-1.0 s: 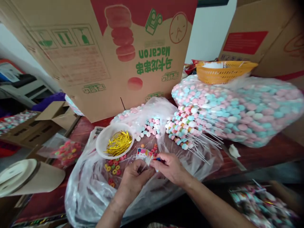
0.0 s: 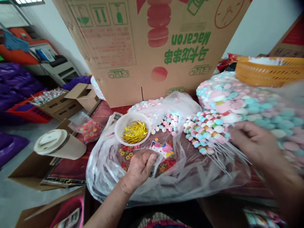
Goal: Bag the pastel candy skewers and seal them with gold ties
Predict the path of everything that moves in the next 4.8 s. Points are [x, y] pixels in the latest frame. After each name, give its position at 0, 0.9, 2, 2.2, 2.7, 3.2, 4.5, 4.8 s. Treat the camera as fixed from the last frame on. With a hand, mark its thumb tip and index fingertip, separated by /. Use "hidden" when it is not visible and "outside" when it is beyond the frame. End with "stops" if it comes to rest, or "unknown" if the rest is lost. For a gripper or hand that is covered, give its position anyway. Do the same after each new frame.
small clear printed bag: [161, 154] [160, 160] [169, 175] [175, 181] [167, 176] [169, 176] [157, 176] [155, 169]
pink and white candy skewer: [227, 118] [189, 154] [183, 171] [179, 179] [170, 175] [167, 176] [151, 182] [154, 173]
left hand: [155, 156]/[160, 161] [151, 163]/[156, 162] [182, 191]/[176, 176] [190, 199]/[186, 168] [175, 199]/[173, 172] [170, 191]/[168, 184] [163, 173]/[162, 175] [160, 163]/[157, 173]
right hand: [228, 129]/[226, 131] [218, 163]/[208, 160] [207, 167]/[206, 173] [192, 173]/[194, 179] [193, 167]/[189, 171] [188, 169]/[184, 174] [179, 158]/[179, 165] [162, 166]/[161, 158]

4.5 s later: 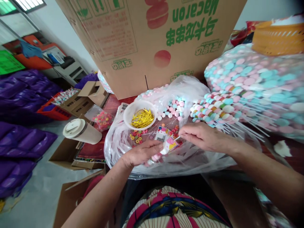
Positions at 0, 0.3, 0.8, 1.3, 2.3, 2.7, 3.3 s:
small clear printed bag: [162, 150] [161, 145] [155, 149] [146, 149] [130, 150] [142, 156] [145, 163]
pink and white candy skewer: [157, 155] [160, 149] [153, 154] [145, 153] [130, 151] [142, 156] [145, 166]
gold twist tie: hidden hidden hidden hidden [130, 133] [138, 140] [147, 150]
left hand: [167, 147]/[168, 151] [164, 140]/[163, 149] [160, 151]/[161, 155] [148, 161]/[150, 160] [131, 137]/[132, 139] [141, 142]/[144, 148] [146, 151]/[148, 141]
right hand: [182, 135]/[183, 141] [167, 142]/[166, 137] [163, 139]/[162, 142] [155, 158]/[157, 166] [134, 131]/[130, 131] [144, 140]/[135, 127] [148, 151]/[153, 158]

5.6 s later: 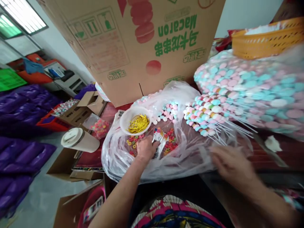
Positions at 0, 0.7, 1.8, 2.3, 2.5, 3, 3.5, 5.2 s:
small clear printed bag: [158, 142] [164, 141] [167, 138] [160, 131] [157, 133] [159, 138] [161, 138] [170, 146]
multicolored pastel candy skewer: hidden hidden hidden hidden [222, 83] [192, 125] [197, 127] hidden
left hand: [157, 141]/[152, 141] [163, 144]/[162, 144] [162, 140]/[163, 146] [151, 137]/[154, 135] [147, 138]/[151, 136] [147, 142]/[152, 141] [148, 140]/[152, 142] [173, 156]/[169, 143]
right hand: [202, 152]/[198, 149] [167, 138]/[166, 142] [172, 131]/[178, 141] [239, 93]/[242, 99] [232, 99]/[235, 105] [215, 123]/[206, 124] [226, 124]/[212, 125] unknown

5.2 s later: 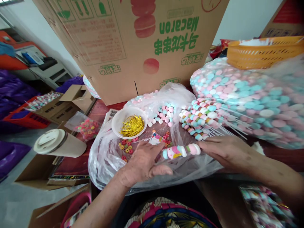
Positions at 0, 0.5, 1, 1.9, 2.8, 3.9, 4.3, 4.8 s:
small clear printed bag: [169, 154] [167, 168] [162, 164] [155, 157] [145, 169] [115, 160] [131, 161] [135, 169]
multicolored pastel candy skewer: hidden [169, 168] [163, 164] [154, 159] hidden [115, 164] [130, 164] [134, 171]
gold twist tie: hidden hidden hidden hidden hidden hidden [127, 146] [136, 154]
left hand: [172, 166]/[167, 150] [187, 185]/[181, 172] [182, 174]/[183, 153] [160, 153]/[160, 156] [145, 179]/[143, 181] [118, 146]/[121, 147] [132, 152]/[133, 157] [138, 156]/[142, 159]

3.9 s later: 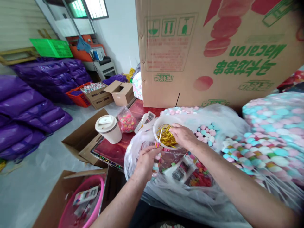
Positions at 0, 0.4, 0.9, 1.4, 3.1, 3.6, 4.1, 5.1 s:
small clear printed bag: [155, 161] [171, 169] [182, 181] [195, 188] hidden hidden hidden hidden
multicolored pastel candy skewer: [155, 165] [170, 172] [180, 184] [194, 191] hidden hidden hidden hidden
gold twist tie: hidden [169, 153] [184, 166] [198, 168] hidden hidden hidden hidden
small clear printed bag: hidden hidden hidden hidden [190, 166] [195, 171] [190, 171] [204, 162]
left hand: [162, 148]/[162, 150] [173, 161]/[174, 167] [191, 170]/[188, 174] [204, 169]/[191, 159] [188, 160]/[183, 161] [202, 179]/[198, 180] [194, 173]/[189, 173] [201, 166]/[203, 167]
right hand: [174, 132]/[169, 134] [176, 158]/[169, 140] [189, 172]/[185, 170] [204, 172]/[202, 181] unknown

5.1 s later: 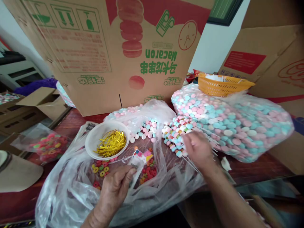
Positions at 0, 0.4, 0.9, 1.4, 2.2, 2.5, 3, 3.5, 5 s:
small clear printed bag: [139, 163] [130, 166] [134, 167] [141, 169] [154, 189] [142, 183] [140, 183] [139, 194] [133, 198]
white, green and blue candy skewer: hidden [188, 131] [163, 158] [161, 162] [155, 189] [146, 181] [141, 183] [137, 195] [131, 207]
left hand: [134, 171]/[136, 170] [120, 169]/[125, 166] [120, 173]/[125, 169] [137, 179]/[138, 165] [164, 206]/[164, 172] [145, 207]/[141, 184] [151, 202]/[149, 185] [150, 221]/[142, 211] [144, 186]/[146, 198]
right hand: [180, 138]/[182, 146] [200, 138]/[197, 141] [191, 160]/[180, 159] [185, 163]/[179, 165] [163, 182]/[161, 187] [166, 171]/[165, 177] [165, 166]/[167, 172] [166, 168]/[167, 175] [137, 179]/[140, 186]

